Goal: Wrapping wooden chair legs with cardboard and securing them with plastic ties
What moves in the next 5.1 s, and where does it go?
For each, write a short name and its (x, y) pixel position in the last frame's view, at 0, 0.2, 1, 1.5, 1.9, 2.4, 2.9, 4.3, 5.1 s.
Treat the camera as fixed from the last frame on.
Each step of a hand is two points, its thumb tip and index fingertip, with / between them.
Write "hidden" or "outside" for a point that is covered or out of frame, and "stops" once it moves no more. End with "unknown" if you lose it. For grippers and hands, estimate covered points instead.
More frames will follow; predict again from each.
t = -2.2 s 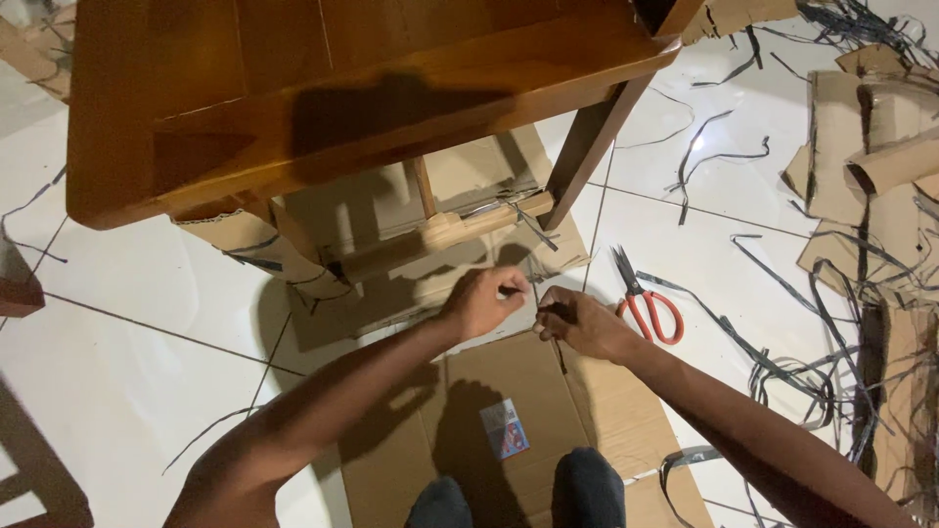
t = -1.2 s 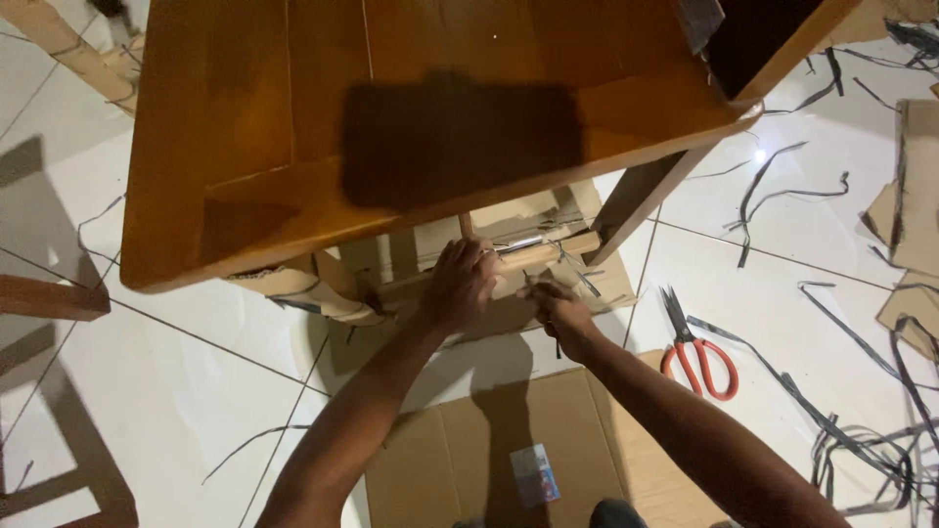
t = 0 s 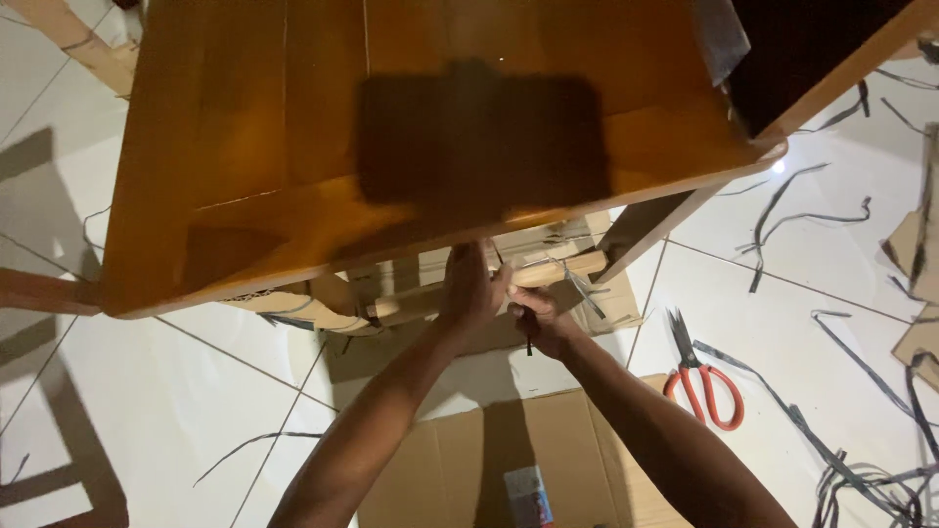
short black plastic tie: (516, 293) (514, 290) (513, 268) (517, 275) stops
left hand: (501, 268)/(488, 250) (506, 266)/(491, 263) (514, 273)/(510, 270) (510, 276)/(514, 276) (514, 281)/(519, 275) (512, 281)/(515, 276) (510, 282)/(517, 280) (503, 262)/(500, 269) (504, 255)/(504, 259)
right hand: (503, 295)/(505, 288) (508, 301)/(504, 287) (530, 330)/(515, 320) (512, 329)/(515, 352) (527, 333)/(523, 317) (510, 299)/(507, 298) (519, 283)/(531, 284) (528, 310)/(525, 314) (520, 300)/(514, 286)

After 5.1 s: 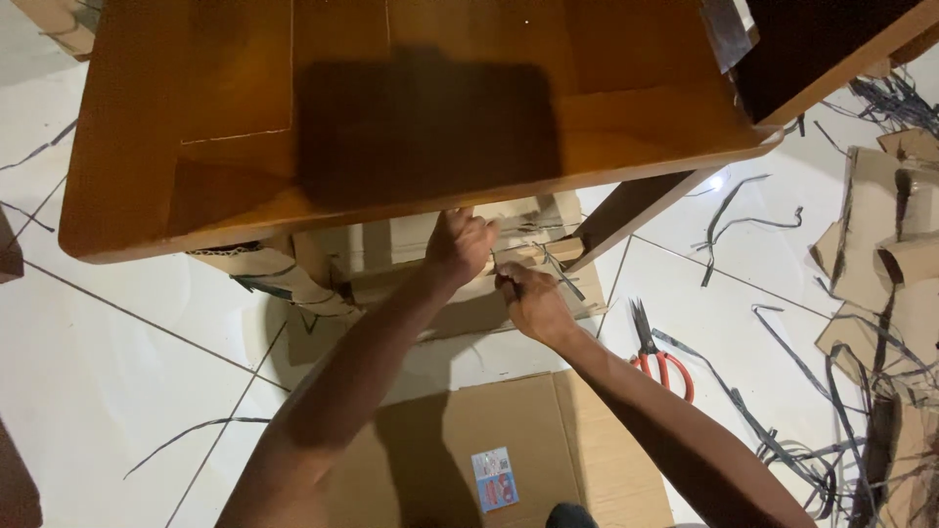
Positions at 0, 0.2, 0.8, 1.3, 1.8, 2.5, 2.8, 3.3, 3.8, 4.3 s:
left hand: (484, 238)/(484, 241) (487, 229)/(485, 234) (491, 225)/(480, 227) (494, 248)/(490, 242) (492, 246)/(490, 245) (496, 245)/(495, 238) (494, 246)/(492, 239) (492, 248)/(494, 236) (491, 258)/(491, 223) (488, 255)/(485, 223)
right hand: (499, 282)/(494, 268) (498, 288)/(493, 283) (505, 295)/(494, 288) (511, 291)/(501, 286) (500, 277)/(492, 274) (504, 297)/(503, 270) (491, 269)/(489, 261) (492, 263)/(502, 269) (500, 254)/(508, 260) (498, 253)/(502, 252)

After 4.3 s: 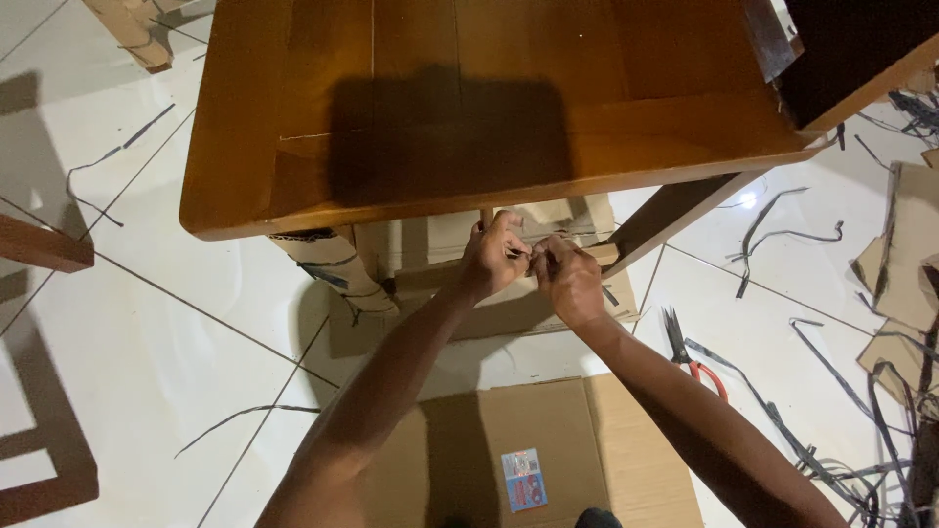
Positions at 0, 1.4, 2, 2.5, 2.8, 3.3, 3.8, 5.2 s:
left hand: (525, 258)/(524, 227) (519, 259)/(517, 227) (524, 257)/(524, 246) (522, 260)/(525, 258) (522, 257)/(523, 258) (520, 257)/(518, 260) (521, 259)/(521, 257) (467, 287)/(471, 264)
right hand: (535, 257)/(539, 255) (531, 263)/(533, 259) (544, 260)/(538, 257) (539, 256)/(533, 256) (533, 257)/(534, 256) (537, 271)/(548, 277) (541, 286)/(548, 290) (531, 373)/(547, 375)

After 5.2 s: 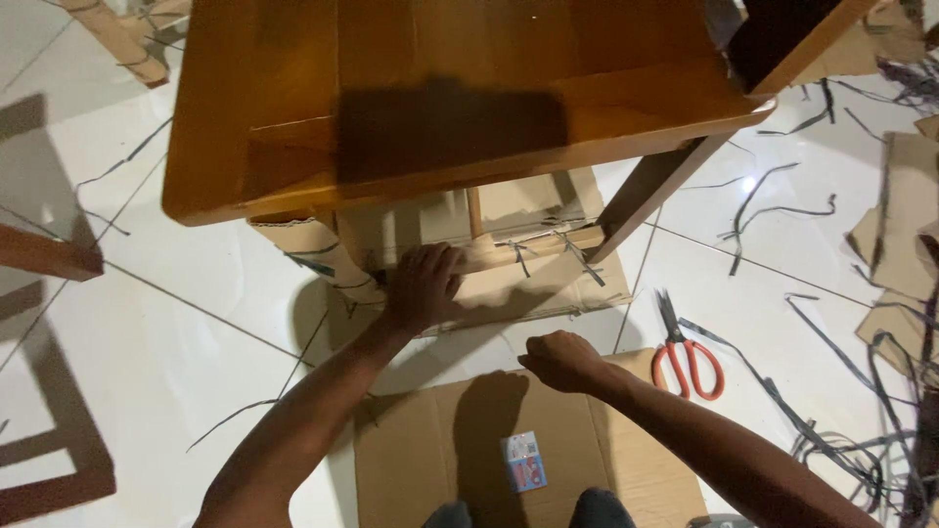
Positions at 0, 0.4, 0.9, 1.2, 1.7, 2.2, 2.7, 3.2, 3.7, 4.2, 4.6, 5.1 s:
long black plastic tie: (739, 213) (739, 213) (739, 213) (739, 213) (739, 213) (739, 213) (739, 213) (739, 213) (743, 210) (647, 271) (538, 321) (548, 341)
left hand: (458, 277)/(460, 254) (461, 285)/(455, 260) (456, 276)/(451, 262) (458, 279)/(458, 245) (460, 275)/(461, 265) (458, 280)/(453, 264) (466, 272)/(462, 257) (448, 269)/(435, 256) (464, 273)/(453, 250) (550, 342)/(550, 322) (547, 338)/(550, 326) (552, 358)/(545, 346)
right hand: (525, 359)/(541, 360) (528, 378)/(540, 381) (541, 390)/(547, 395) (544, 397)/(554, 399) (543, 403)/(550, 400) (561, 387)/(572, 392) (582, 359)/(579, 343) (623, 299)/(627, 286) (734, 272)/(731, 265) (618, 325)/(613, 317) (558, 417)/(536, 404) (554, 345)/(552, 349)

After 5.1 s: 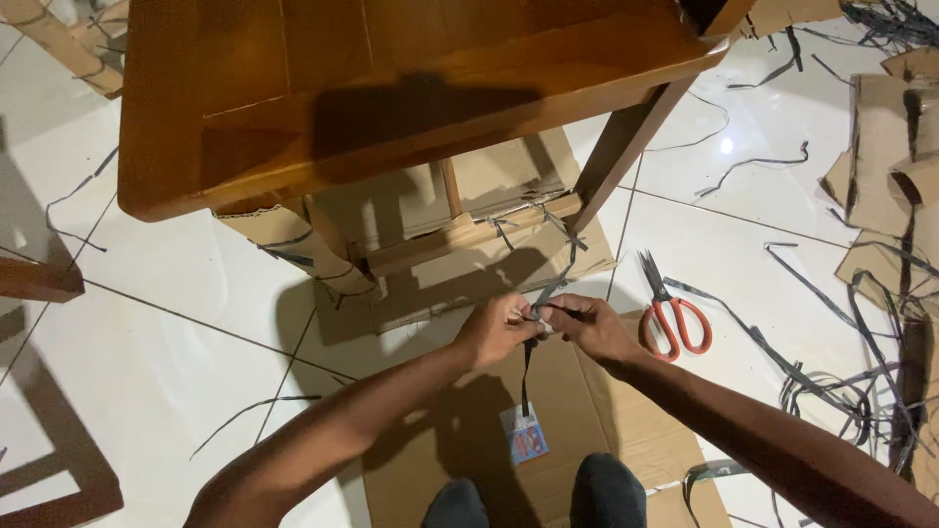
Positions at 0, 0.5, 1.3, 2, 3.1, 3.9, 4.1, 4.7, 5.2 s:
long black plastic tie: (536, 311) (534, 309) (533, 304) (605, 324) (541, 323) (506, 323) (505, 322) (519, 334) (530, 336)
left hand: (540, 325)/(532, 314) (529, 314)/(525, 308) (523, 316)/(523, 315) (453, 236)/(454, 242) (442, 263)/(442, 231) (445, 253)/(439, 238) (448, 248)/(439, 235) (445, 251)/(444, 234) (445, 257)/(453, 221)
right hand: (540, 311)/(539, 316) (544, 313)/(540, 317) (538, 320)/(540, 322) (625, 327)/(634, 326) (532, 314)/(531, 328) (506, 325)/(508, 336) (503, 327)/(506, 338) (520, 341)/(519, 349) (537, 342)/(530, 347)

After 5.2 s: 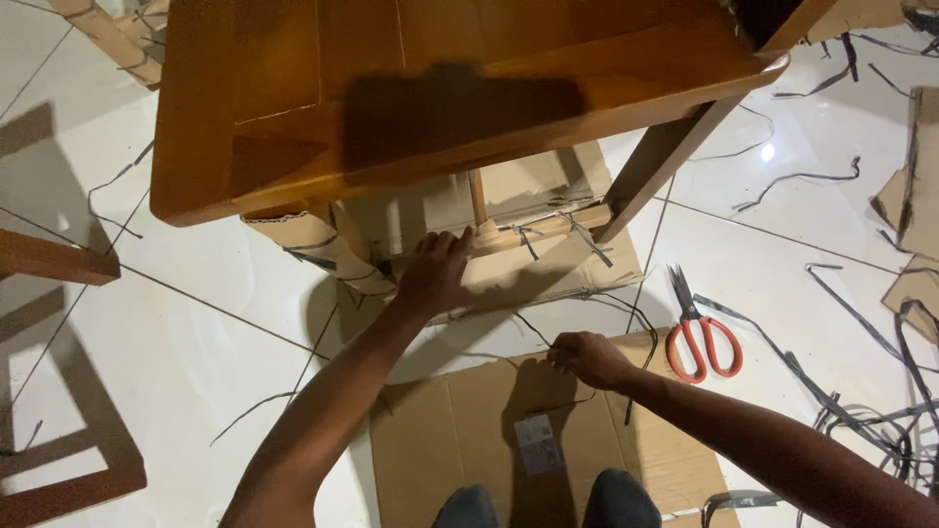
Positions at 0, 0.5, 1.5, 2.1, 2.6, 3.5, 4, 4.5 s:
long black plastic tie: (549, 346) (573, 336) (578, 318) (577, 315) (577, 292) (584, 322) (518, 298) (474, 284)
left hand: (466, 264)/(475, 229) (475, 255)/(461, 233) (468, 253)/(460, 230) (475, 248)/(469, 246) (468, 243)/(457, 237) (461, 241)/(456, 230) (463, 256)/(464, 244) (453, 258)/(453, 239)
right hand: (555, 354)/(548, 358) (585, 345)/(575, 340) (600, 339)/(598, 320) (595, 331)/(594, 317) (589, 315)/(582, 301) (589, 317)/(591, 323) (517, 304)/(517, 302) (473, 279)/(469, 271)

